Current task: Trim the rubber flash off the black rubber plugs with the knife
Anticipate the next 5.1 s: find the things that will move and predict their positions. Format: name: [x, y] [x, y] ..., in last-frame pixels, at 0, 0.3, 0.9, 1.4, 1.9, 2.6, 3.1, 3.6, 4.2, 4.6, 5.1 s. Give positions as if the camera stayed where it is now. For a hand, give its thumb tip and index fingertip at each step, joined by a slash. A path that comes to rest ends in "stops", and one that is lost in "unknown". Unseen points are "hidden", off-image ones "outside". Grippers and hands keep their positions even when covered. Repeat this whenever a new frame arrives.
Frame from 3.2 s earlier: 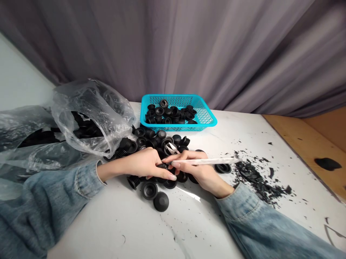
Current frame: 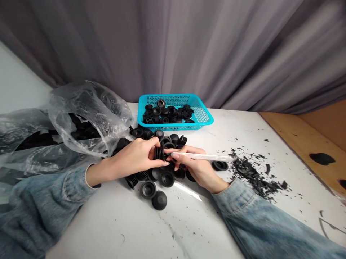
knife with white wrapped handle: [199, 156] [200, 160] [202, 161] [202, 163] [202, 162] [202, 163] [202, 165] [202, 166] [207, 166] [213, 179] [206, 183]
black ribbed rubber plug: [159, 153] [161, 155] [161, 155] [162, 154] [162, 154] [162, 153] [163, 154] [163, 155] [164, 148] [165, 149] [171, 146]
left hand: [167, 164]/[157, 154] [171, 166]/[158, 157] [170, 165]/[158, 156] [169, 164]/[159, 155] [169, 164]/[159, 155] [170, 162]/[160, 155] [171, 163]/[160, 155] [169, 163]/[160, 155] [172, 161]/[162, 152] [171, 161]/[168, 148] [172, 158]/[170, 154]
right hand: [173, 154]/[179, 162] [171, 156]/[176, 166] [172, 154]/[177, 164] [172, 154]/[177, 166] [172, 154]/[177, 166] [172, 154]/[176, 165] [173, 155]/[176, 165] [173, 155]/[176, 165] [180, 149]/[181, 157] [189, 149]/[184, 130] [182, 152]/[176, 134]

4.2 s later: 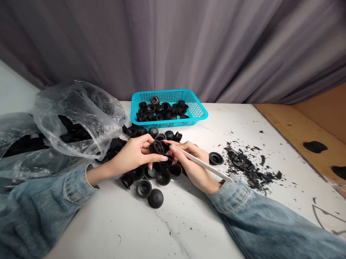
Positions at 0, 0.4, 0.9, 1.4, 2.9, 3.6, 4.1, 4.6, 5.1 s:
knife with white wrapped handle: [200, 163] [207, 176] [200, 180] [200, 182] [193, 181] [203, 182] [193, 179] [187, 187] [182, 187]
black ribbed rubber plug: [157, 147] [158, 148] [164, 144] [163, 150] [162, 147] [160, 148] [161, 152] [164, 157] [161, 151]
left hand: [166, 160]/[155, 152] [164, 160]/[161, 147] [165, 157]/[163, 153] [166, 151]/[163, 153] [162, 151]/[164, 148] [161, 156]/[161, 143] [161, 162]/[164, 147] [165, 166]/[166, 151] [161, 159]/[162, 146]
right hand: [173, 147]/[174, 155] [182, 146]/[177, 128] [176, 150]/[169, 132] [176, 152]/[167, 136] [168, 158]/[165, 136] [179, 147]/[171, 136] [171, 152]/[167, 148] [170, 157]/[162, 152] [168, 158]/[162, 152]

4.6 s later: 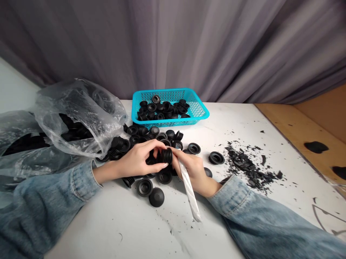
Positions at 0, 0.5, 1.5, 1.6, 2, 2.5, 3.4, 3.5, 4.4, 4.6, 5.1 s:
knife with white wrapped handle: [188, 186] [182, 185] [178, 197] [180, 202] [184, 196] [176, 186] [175, 183] [176, 183] [177, 184] [178, 183] [192, 183]
black ribbed rubber plug: [178, 136] [178, 136] [173, 135] [174, 135] [171, 130] [162, 155] [159, 157] [159, 156] [162, 155] [164, 156] [161, 146]
left hand: [166, 165]/[167, 150] [162, 158]/[163, 145] [173, 133]/[171, 133] [176, 135]/[171, 135] [168, 134]/[168, 130] [157, 168]/[163, 149] [153, 164]/[161, 154] [153, 164]/[163, 147] [155, 157]/[163, 148] [160, 157]/[167, 149] [163, 155]/[168, 140]
right hand: [171, 156]/[163, 150] [169, 157]/[162, 151] [162, 167]/[153, 161] [163, 169]/[154, 163] [173, 167]/[162, 160] [165, 164]/[164, 151] [163, 164]/[161, 152] [164, 163]/[160, 154] [170, 162]/[161, 160] [170, 161]/[162, 159] [169, 158]/[165, 154]

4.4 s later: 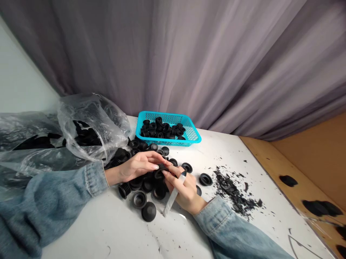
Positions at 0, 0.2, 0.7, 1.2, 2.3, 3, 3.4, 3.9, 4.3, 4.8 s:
knife with white wrapped handle: [173, 196] [173, 196] [186, 197] [191, 197] [205, 173] [207, 167] [208, 167] [205, 166] [205, 172] [207, 169]
black ribbed rubber plug: [162, 168] [163, 169] [162, 161] [166, 164] [165, 166] stops
left hand: [157, 168]/[164, 162] [161, 169]/[167, 163] [163, 168]/[168, 156] [173, 180]/[159, 166] [171, 171]/[158, 173] [170, 175]/[160, 179] [169, 175]/[158, 179] stops
right hand: [168, 176]/[161, 172] [168, 175]/[162, 171] [168, 171]/[165, 168] [169, 167]/[169, 173] [174, 154]/[170, 167] [176, 165]/[186, 175] [174, 167]/[187, 176] [173, 166]/[185, 175] [173, 168]/[176, 175] [173, 162]/[175, 169]

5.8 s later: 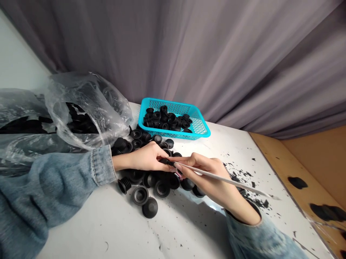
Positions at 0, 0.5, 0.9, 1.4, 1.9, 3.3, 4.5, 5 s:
knife with white wrapped handle: [222, 179] [220, 181] [213, 190] [219, 179] [218, 181] [236, 173] [222, 190] [232, 169]
black ribbed rubber plug: [165, 161] [165, 161] [165, 161] [165, 162] [165, 163] [167, 159] [167, 157] [170, 155]
left hand: [176, 170]/[162, 172] [177, 170]/[157, 168] [176, 170]/[158, 170] [176, 171]/[156, 169] [176, 171]/[156, 169] [176, 168]/[164, 168] [177, 165]/[165, 166] [176, 162]/[167, 161]
right hand: [178, 165]/[184, 176] [178, 165]/[184, 177] [178, 167]/[177, 175] [177, 165]/[187, 177] [177, 166]/[183, 178] [187, 163]/[204, 177] [186, 160]/[183, 166] [187, 156]/[204, 170]

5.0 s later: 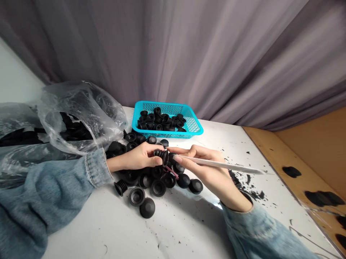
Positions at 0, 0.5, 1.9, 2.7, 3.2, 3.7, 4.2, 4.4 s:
knife with white wrapped handle: [216, 164] [200, 169] [189, 191] [191, 195] [187, 199] [194, 194] [201, 174] [201, 172]
black ribbed rubber plug: [162, 156] [164, 154] [170, 158] [165, 167] [160, 171] [160, 170] [160, 165] [160, 166]
left hand: [166, 162]/[161, 162] [167, 165]/[169, 154] [168, 166]/[172, 154] [170, 182]/[167, 163] [167, 192]/[171, 180] [170, 187]/[170, 180] [172, 174]/[173, 178] [170, 171]/[166, 176]
right hand: [176, 156]/[192, 168] [176, 152]/[179, 161] [179, 162]/[174, 151] [172, 165]/[164, 153] [162, 168]/[154, 157] [166, 163]/[159, 154] [168, 158]/[161, 151] [167, 158]/[160, 154]

